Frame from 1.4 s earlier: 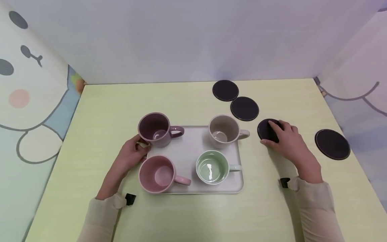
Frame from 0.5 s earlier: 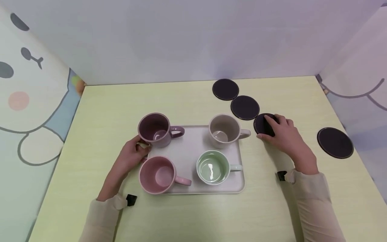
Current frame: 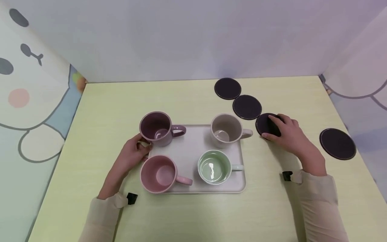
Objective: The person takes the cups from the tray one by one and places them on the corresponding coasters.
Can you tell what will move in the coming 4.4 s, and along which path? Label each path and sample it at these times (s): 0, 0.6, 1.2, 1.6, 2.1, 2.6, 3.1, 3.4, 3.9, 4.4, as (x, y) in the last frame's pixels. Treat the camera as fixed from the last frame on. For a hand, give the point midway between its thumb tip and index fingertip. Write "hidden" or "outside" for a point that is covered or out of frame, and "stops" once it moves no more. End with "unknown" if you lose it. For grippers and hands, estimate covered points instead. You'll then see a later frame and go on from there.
round black coaster: (337, 144) (337, 144) (337, 144) (337, 144) (337, 144) (334, 146) (329, 149) (326, 151) (320, 154) (310, 150)
right hand: (270, 125) (292, 124) (327, 130) (337, 134) (337, 134) (332, 136) (328, 140) (325, 143) (317, 145) (307, 143)

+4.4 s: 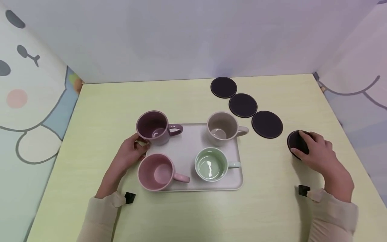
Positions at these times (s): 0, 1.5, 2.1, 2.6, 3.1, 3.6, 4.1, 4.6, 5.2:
right hand: (302, 139) (294, 138) (296, 137) (290, 130) (270, 130) (250, 125) (244, 137) (243, 143) (242, 145)

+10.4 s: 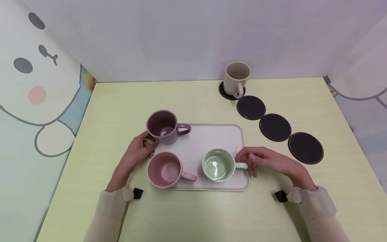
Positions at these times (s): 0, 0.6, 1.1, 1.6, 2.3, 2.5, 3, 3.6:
pale green mug: (218, 165) (218, 165) (218, 164) (217, 164) (224, 144) (228, 138) (238, 124) (254, 107)
right hand: (245, 161) (244, 171) (245, 174) (246, 174) (250, 162) (253, 158) (257, 146) (268, 130)

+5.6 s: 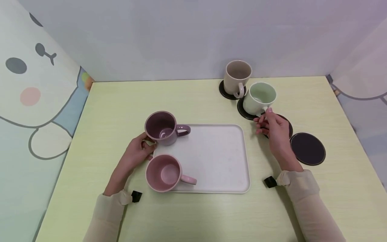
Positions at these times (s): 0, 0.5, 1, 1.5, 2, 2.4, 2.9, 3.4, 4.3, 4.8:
pink mug: (163, 173) (163, 173) (163, 173) (163, 173) (163, 173) (163, 173) (163, 173) (163, 172) (173, 158) (199, 145)
right hand: (267, 116) (269, 113) (285, 108) (267, 117) (237, 140) (219, 161) (197, 183) (189, 189) (194, 185) (217, 178)

